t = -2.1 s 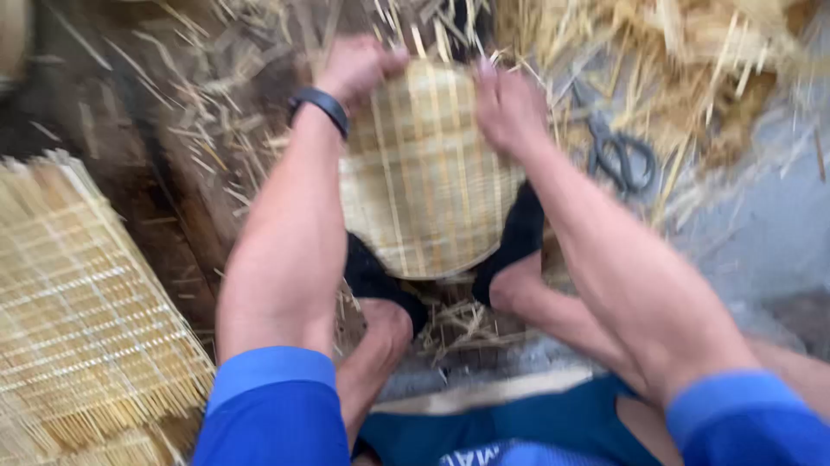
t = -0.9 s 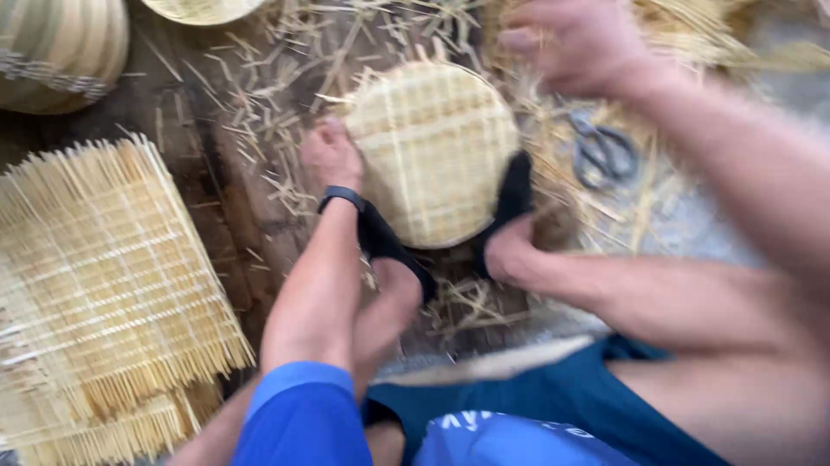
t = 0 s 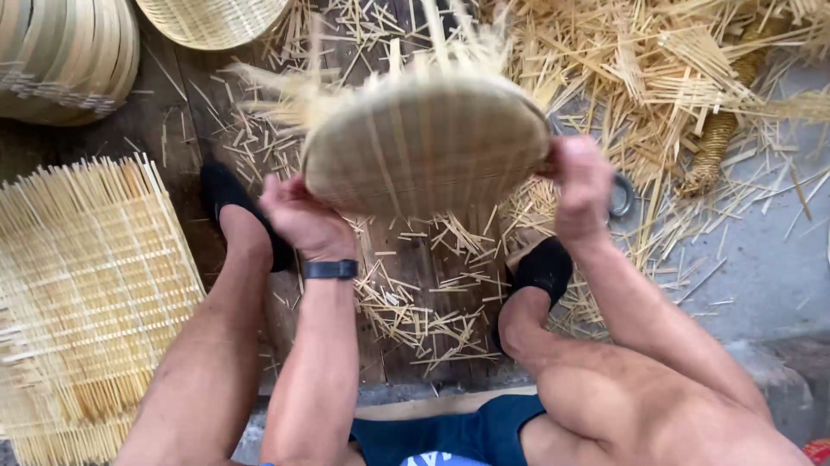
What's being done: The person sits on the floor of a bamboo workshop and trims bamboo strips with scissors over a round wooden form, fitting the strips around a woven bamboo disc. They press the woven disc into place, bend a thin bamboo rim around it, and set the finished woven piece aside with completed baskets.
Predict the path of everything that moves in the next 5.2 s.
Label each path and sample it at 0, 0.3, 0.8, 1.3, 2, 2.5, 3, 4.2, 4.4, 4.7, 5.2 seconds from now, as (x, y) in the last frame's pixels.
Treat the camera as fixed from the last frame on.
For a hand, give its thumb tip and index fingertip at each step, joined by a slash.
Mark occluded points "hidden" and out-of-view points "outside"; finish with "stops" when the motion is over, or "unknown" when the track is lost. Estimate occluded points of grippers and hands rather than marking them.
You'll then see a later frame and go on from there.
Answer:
round woven bamboo tray: (425, 142) (443, 189) (436, 199) (436, 200) (436, 181) (440, 184) (440, 189) (432, 203) stops
round dark wooden form: hidden (443, 189) (436, 200) (434, 200) (435, 179) (440, 184) (440, 189) (434, 202) stops
gray metal scissors: (617, 194) (617, 194) (581, 175) (582, 194) (541, 152) (534, 147) (521, 139) (528, 154) (502, 146) (520, 153) (516, 145)
left hand: (271, 186)/(308, 180) (322, 181)/(357, 184) (443, 248)/(457, 162) (447, 242)/(479, 194) (478, 204)/(440, 141) (472, 226)/(465, 153) (461, 241)/(471, 166) (470, 206)/(463, 179) (474, 208)/(468, 181) (478, 238)/(476, 206) (480, 205)/(417, 168)
right hand: (575, 143)/(542, 152) (560, 160)/(528, 154) (587, 216)/(614, 190) (567, 220)/(593, 211) (555, 166)/(571, 167) (529, 159)/(561, 152) (523, 155)/(560, 142) (551, 161)/(566, 160) (514, 151)/(540, 139) (538, 173)/(563, 163) (525, 169)/(556, 133)

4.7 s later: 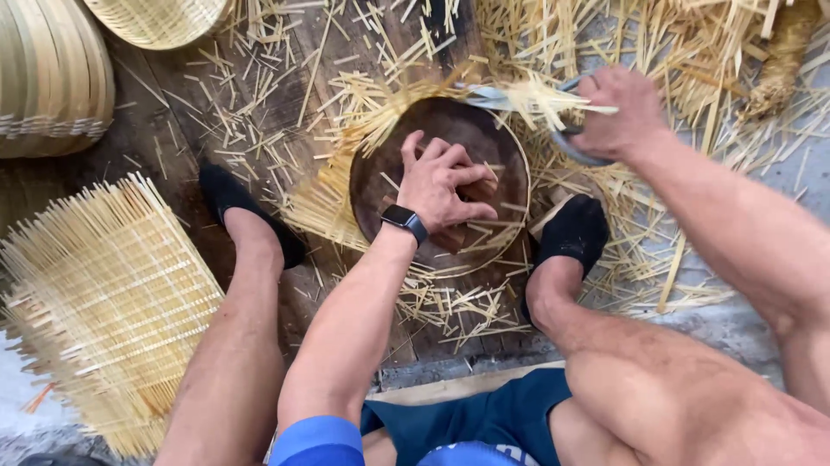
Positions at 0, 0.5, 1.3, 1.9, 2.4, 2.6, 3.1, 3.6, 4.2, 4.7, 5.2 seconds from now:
gray metal scissors: (538, 104) (531, 96) (552, 95) (519, 89) (506, 95) (554, 87) (527, 97) (535, 108) (537, 130) (514, 111) (535, 89)
left hand: (492, 216)/(486, 179) (493, 175)/(414, 145) (476, 216)/(448, 130) (466, 214)/(476, 151) (457, 225)/(483, 178) (442, 227)/(478, 196) (443, 233)/(479, 204) (435, 234)/(474, 213) (436, 239)/(472, 220) (439, 243)/(470, 233) (432, 254)/(455, 242)
right hand: (565, 123)/(596, 105) (546, 122)/(582, 69) (588, 103)/(606, 98) (539, 101)/(580, 80) (528, 101)/(566, 75) (589, 92)/(603, 96) (552, 126)/(581, 89) (574, 106)/(591, 112) (556, 148)/(586, 126) (530, 131)/(571, 93) (553, 107)/(585, 83)

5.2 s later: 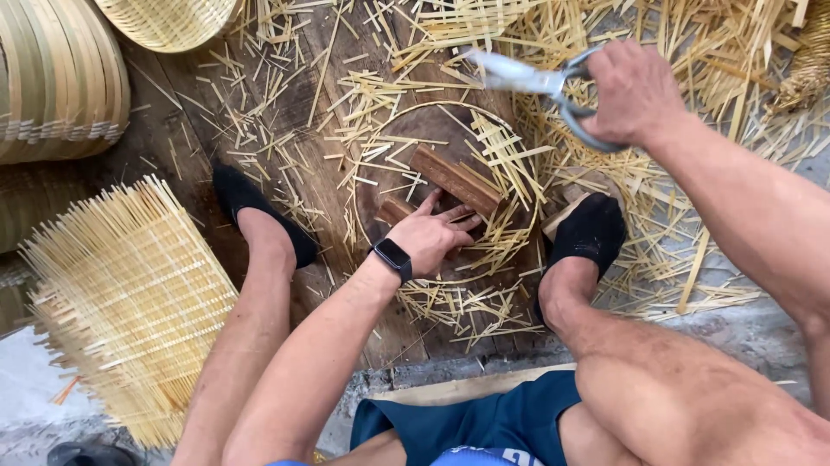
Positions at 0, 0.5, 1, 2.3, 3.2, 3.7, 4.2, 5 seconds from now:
round woven bamboo tray: (445, 192) (454, 186) (474, 182) (455, 182) (465, 157) (440, 144) (446, 120) (392, 151)
round dark wooden form: (444, 194) (451, 195) (464, 190) (455, 181) (462, 153) (456, 130) (483, 126) (439, 133)
gray metal scissors: (551, 84) (644, 101) (667, 88) stops
left hand: (445, 255)/(469, 243) (503, 153)/(540, 88) (501, 92)/(479, 87) (381, 223)/(367, 225) (463, 245)/(453, 254) (408, 213)/(370, 190) (387, 158)/(372, 117) (266, 125)/(280, 170)
right hand: (570, 103)/(604, 77) (622, 144)/(676, 117) (551, 164)/(558, 156) (536, 193)/(541, 187) (556, 173)/(567, 167) (434, 193)/(448, 147) (498, 172)/(490, 146) (539, 224)/(528, 208)

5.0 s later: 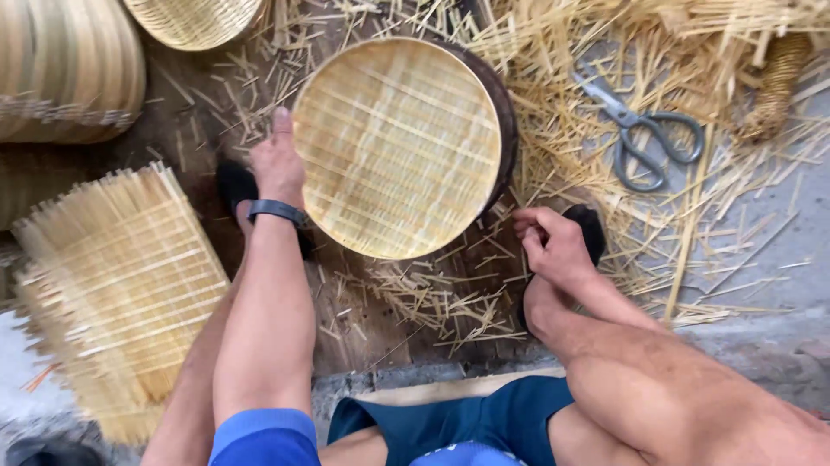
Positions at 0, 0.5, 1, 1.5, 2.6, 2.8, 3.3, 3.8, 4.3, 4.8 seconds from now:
round woven bamboo tray: (397, 148) (419, 126) outside outside (270, 20) stops
square woven bamboo mat: (127, 274) (127, 274) (127, 274) (127, 274) (155, 282) (158, 272) (167, 276) (166, 276) (9, 233) (433, 119)
left hand: (280, 109)/(286, 154) (475, 221)/(475, 194) (253, 48)/(273, 30) (253, 42)/(267, 22) (255, 278)/(166, 270) (202, 274)/(167, 275) (255, 283)/(194, 283) (250, 280)/(196, 278) (35, 373)/outside (394, 182)/(367, 155)
right hand: (528, 229)/(518, 213) (530, 229)/(522, 221) (588, 249)/(580, 240) (663, 288)/(655, 277) (613, 234)/(610, 240) (615, 236)/(607, 236) (622, 232)/(613, 234) (623, 227)/(613, 230) (593, 195)/(589, 190) (549, 130)/(545, 111)

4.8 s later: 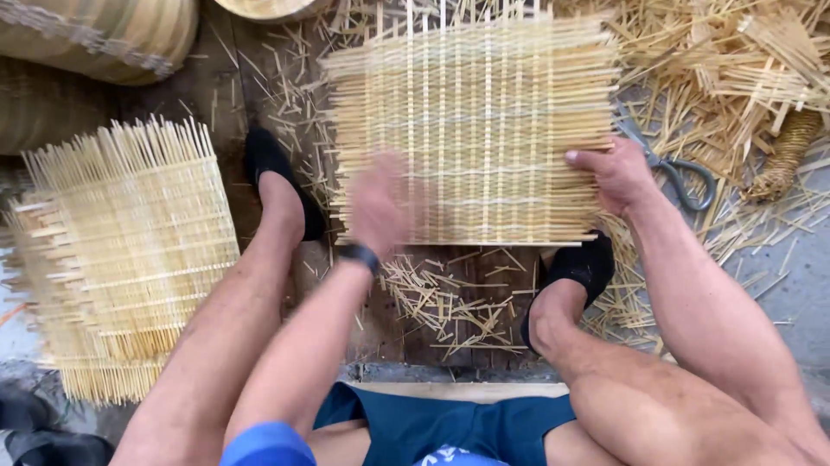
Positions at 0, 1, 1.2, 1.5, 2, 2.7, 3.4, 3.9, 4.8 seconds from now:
square woven bamboo mat: (469, 129) (442, 146) (428, 146) (390, 147) (402, 134) (437, 131) (469, 176) stops
bundle of bamboo hoops: hidden outside outside outside outside (808, 281) stops
thin bamboo rim hoop: hidden hidden hidden hidden hidden outside outside (678, 195) (511, 180)
left hand: (419, 183)/(399, 153) (376, 158)/(337, 137) (366, 161)/(320, 150) (345, 165)/(334, 163) (356, 142)/(346, 143) (366, 154)/(314, 137) (564, 125)/(560, 113) (428, 96)/(493, 108) (377, 141)/(390, 171)
right hand: (571, 157)/(567, 140) outside outside outside outside (820, 312)/(815, 304) outside outside/(790, 311) (670, 140)/(657, 104)

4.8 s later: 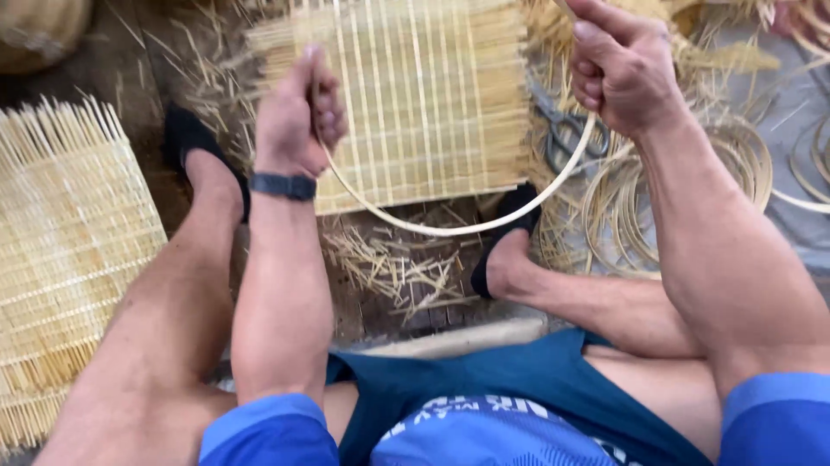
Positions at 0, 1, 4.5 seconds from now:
square woven bamboo mat: (396, 91) (396, 91) (416, 83)
thin bamboo rim hoop: (451, 84) (404, 101) (417, 103)
left hand: (306, 47)/(324, 83) (310, 116)/(301, 107) unknown
right hand: (588, 28)/outside (493, 81)/(497, 70) (376, 212)/(376, 158)

